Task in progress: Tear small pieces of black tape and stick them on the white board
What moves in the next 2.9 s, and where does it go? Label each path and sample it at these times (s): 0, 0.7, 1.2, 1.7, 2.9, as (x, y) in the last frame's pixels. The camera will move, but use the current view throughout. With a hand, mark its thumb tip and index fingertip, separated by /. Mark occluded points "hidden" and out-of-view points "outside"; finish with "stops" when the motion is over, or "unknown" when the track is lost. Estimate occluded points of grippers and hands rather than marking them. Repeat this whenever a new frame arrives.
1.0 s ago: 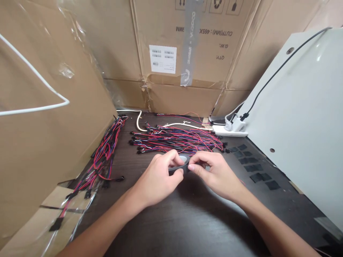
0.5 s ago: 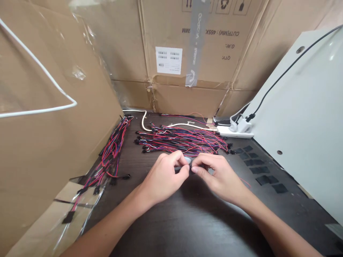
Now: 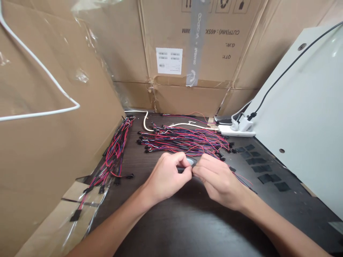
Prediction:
roll of black tape: (185, 165) (181, 163) (179, 163) (177, 161) (180, 158)
red, blue and black wire harness: (240, 178) (242, 180) (243, 181) (239, 177) (225, 166)
left hand: (188, 168)/(186, 175) (190, 168)/(190, 172) (189, 165)/(188, 170) (188, 169)/(188, 170) (181, 160)/(179, 165)
right hand: (200, 172)/(195, 182) (195, 172)/(196, 176) (196, 170)/(195, 173) (196, 172)/(199, 181) (237, 188)/(222, 183)

